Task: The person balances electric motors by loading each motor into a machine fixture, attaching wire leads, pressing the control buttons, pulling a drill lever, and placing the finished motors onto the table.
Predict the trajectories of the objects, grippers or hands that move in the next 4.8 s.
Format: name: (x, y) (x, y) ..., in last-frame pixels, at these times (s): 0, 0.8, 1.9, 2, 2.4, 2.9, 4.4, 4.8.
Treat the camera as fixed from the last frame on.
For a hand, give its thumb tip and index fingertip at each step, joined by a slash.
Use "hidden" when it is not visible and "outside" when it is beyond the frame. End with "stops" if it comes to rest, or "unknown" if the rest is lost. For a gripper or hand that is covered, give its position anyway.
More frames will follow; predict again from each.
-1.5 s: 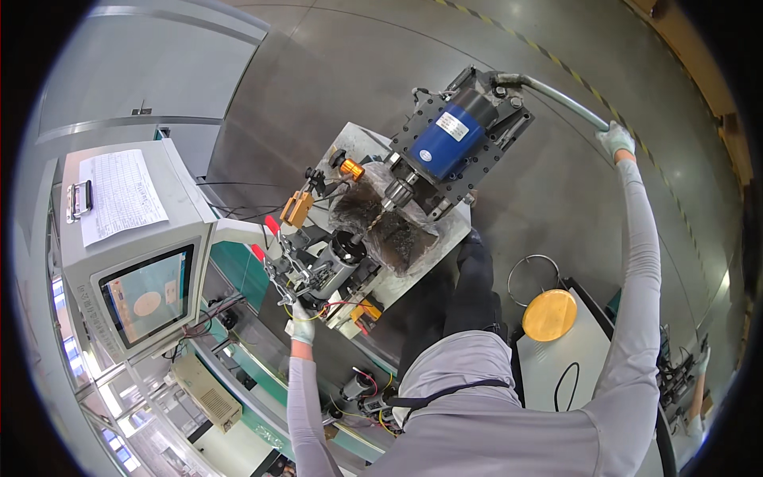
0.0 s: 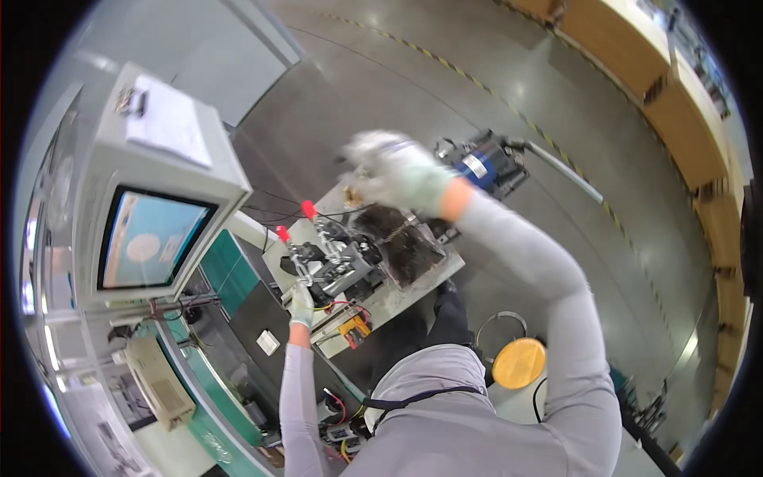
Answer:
gray electric motor with red and yellow leads: (341, 274) (355, 269) (375, 263) (362, 285) (260, 344) (221, 340) (212, 327) (212, 327)
gray electric motor with red and yellow leads: (330, 409) (330, 409) (330, 409) (330, 409) (330, 409) (330, 409) (293, 367) (297, 363)
left hand: (301, 273)/(313, 274) (308, 380)/(309, 375) (380, 280)/(365, 254) (366, 301)/(349, 272) (269, 359)/(254, 354) (240, 343)/(231, 345) (300, 357)/(311, 357) (308, 354)/(321, 349)
right hand: (369, 174)/(374, 156) (316, 204)/(326, 187) (410, 274)/(400, 270) (413, 284)/(411, 284) (430, 330)/(439, 330) (460, 360)/(466, 369) (341, 354)/(335, 351) (301, 344)/(302, 338)

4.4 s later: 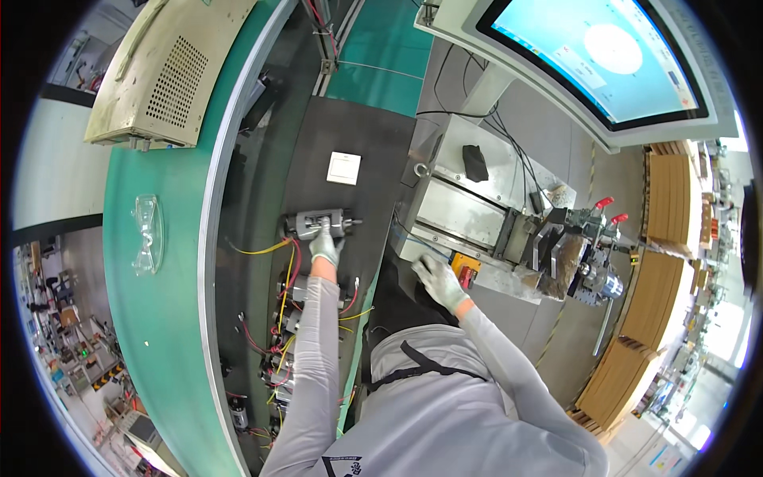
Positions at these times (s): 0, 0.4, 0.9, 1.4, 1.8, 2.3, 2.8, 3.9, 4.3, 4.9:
gray electric motor with red and yellow leads: (317, 223) (335, 227) (333, 229) (332, 230) (343, 228) (524, 247) (543, 246) (533, 236) (553, 250) (553, 250)
left hand: (324, 215)/(328, 223) (343, 223)/(352, 228) (343, 222)/(358, 232) (309, 260)/(301, 226) (311, 252)/(312, 218) (481, 246)/(497, 211) (490, 236)/(505, 212) (482, 243)/(488, 221) (439, 255)/(434, 247) (414, 300)/(412, 293)
right hand: (418, 273)/(413, 264) (364, 213)/(366, 207) (365, 212)/(370, 206) (358, 204)/(368, 208) (373, 216)/(392, 213) (553, 258)/(551, 255) (613, 261)/(612, 249) (532, 165)/(526, 155) (538, 278)/(542, 262) (430, 286)/(424, 289)

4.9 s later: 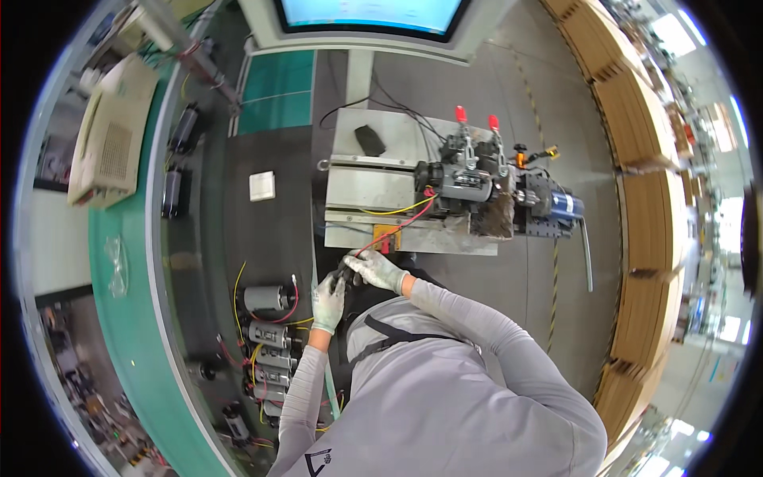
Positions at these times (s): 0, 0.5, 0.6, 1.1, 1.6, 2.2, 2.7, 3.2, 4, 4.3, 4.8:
left hand: (342, 279)/(340, 274) (378, 263)/(363, 247) (390, 253)/(367, 234) (400, 248)/(371, 230) (387, 261)/(382, 256) (378, 232)/(373, 229) (376, 235)/(373, 228) (286, 207)/(277, 202) (357, 262)/(360, 251) (308, 259)/(323, 269) (330, 315)/(314, 304)
right hand: (347, 259)/(348, 266) (393, 246)/(396, 248) (407, 236)/(407, 233) (402, 245)/(404, 239) (398, 249)/(396, 247) (397, 239)/(400, 234) (396, 244)/(397, 238) (464, 290)/(466, 293) (414, 260)/(407, 253) (359, 319)/(341, 295) (681, 425)/(690, 425)

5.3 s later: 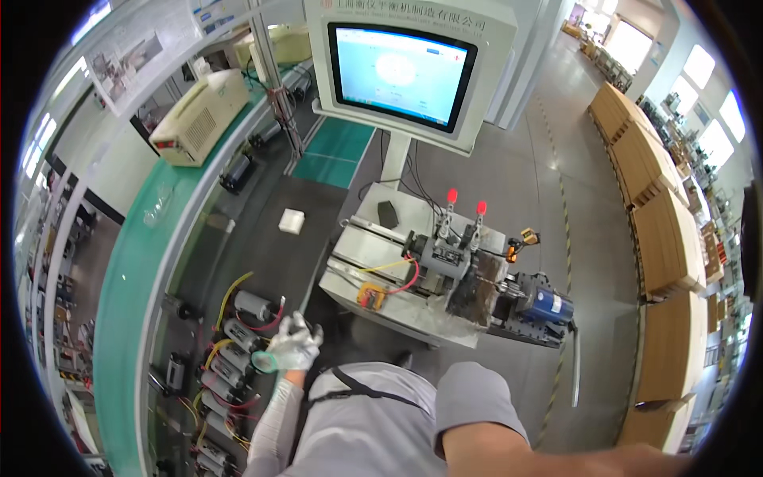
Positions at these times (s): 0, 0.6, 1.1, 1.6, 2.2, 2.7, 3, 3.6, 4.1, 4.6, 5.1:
left hand: (304, 339)/(309, 324) (319, 333)/(317, 318) (311, 330)/(318, 317) (325, 318)/(318, 310) (300, 258)/(308, 283) (288, 257)/(302, 259) (289, 266)/(299, 271) (296, 234)/(292, 224) (351, 324)/(349, 315) (362, 328)/(357, 321) (378, 361)/(378, 355)

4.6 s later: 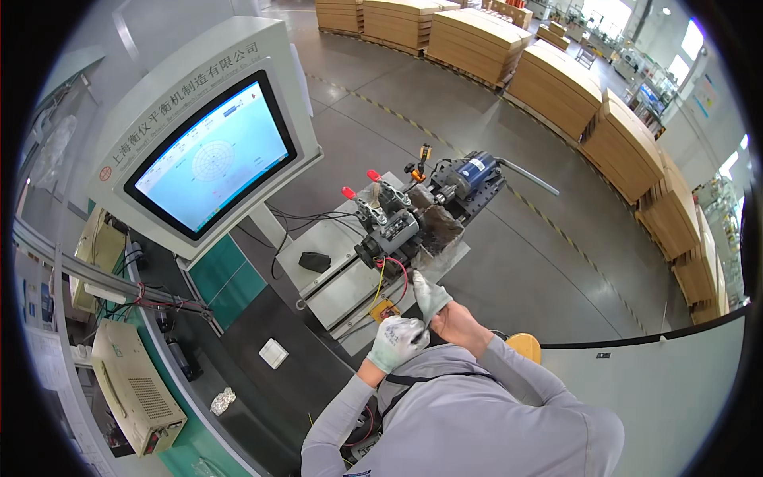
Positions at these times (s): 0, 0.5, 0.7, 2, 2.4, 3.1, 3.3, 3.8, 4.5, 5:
gray electric motor with red and yellow leads: (392, 235) (392, 235) (392, 235) (382, 244) (369, 254) (370, 252) (366, 251) (372, 248) (392, 234) (392, 234)
long metal drill lever: (531, 178) (531, 178) (531, 178) (522, 175) (518, 181) (518, 192) (515, 187) (519, 175) (530, 176) (530, 176)
left hand: (425, 332)/(417, 333) (458, 329)/(452, 327) (474, 337)/(469, 335) (330, 261)/(331, 264) (320, 269)/(318, 271) (318, 269)/(310, 269) (319, 268)/(315, 268) (322, 271)/(326, 270) (296, 359)/(275, 361) (324, 389)/(306, 391)
right hand: (436, 298)/(430, 300) (436, 274)/(428, 277) (460, 261)/(439, 263) (536, 192)/(544, 184) (535, 195)/(540, 198) (531, 216)/(535, 220) (534, 213)/(539, 216) (535, 193)/(542, 192) (526, 286)/(530, 280) (477, 293)/(477, 299)

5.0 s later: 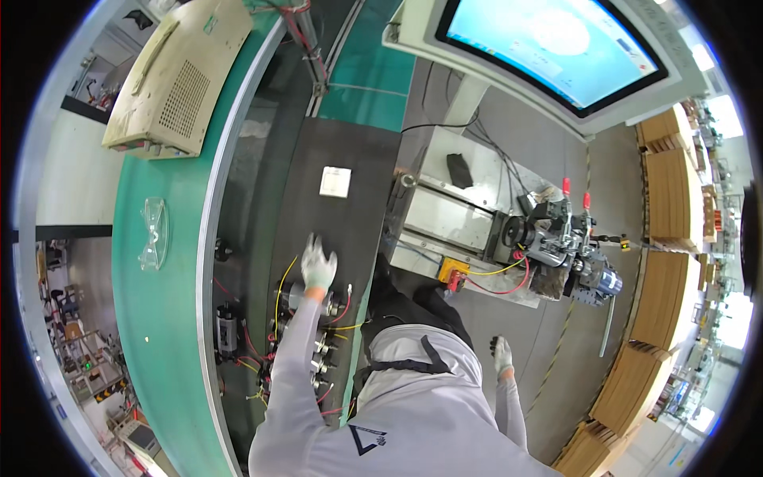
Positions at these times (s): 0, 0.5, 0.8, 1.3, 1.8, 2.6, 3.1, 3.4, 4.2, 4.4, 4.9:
left hand: (331, 254)/(316, 238) (345, 246)/(336, 240) (377, 239)/(369, 236) (382, 236)/(374, 236) (373, 230)/(367, 230) (350, 199)/(341, 181) (352, 200)/(341, 182) (352, 201)/(342, 182) (405, 290)/(414, 267) (403, 267)/(397, 239) (499, 233)/(498, 213)
right hand: (499, 336)/(491, 337) (455, 292)/(456, 288) (439, 278)/(443, 276) (440, 271)/(443, 269) (438, 274)/(441, 278) (442, 277)/(444, 277) (442, 277)/(444, 281) (440, 279)/(443, 281) (446, 299)/(449, 294) (553, 243)/(552, 229) (551, 170)/(553, 164)

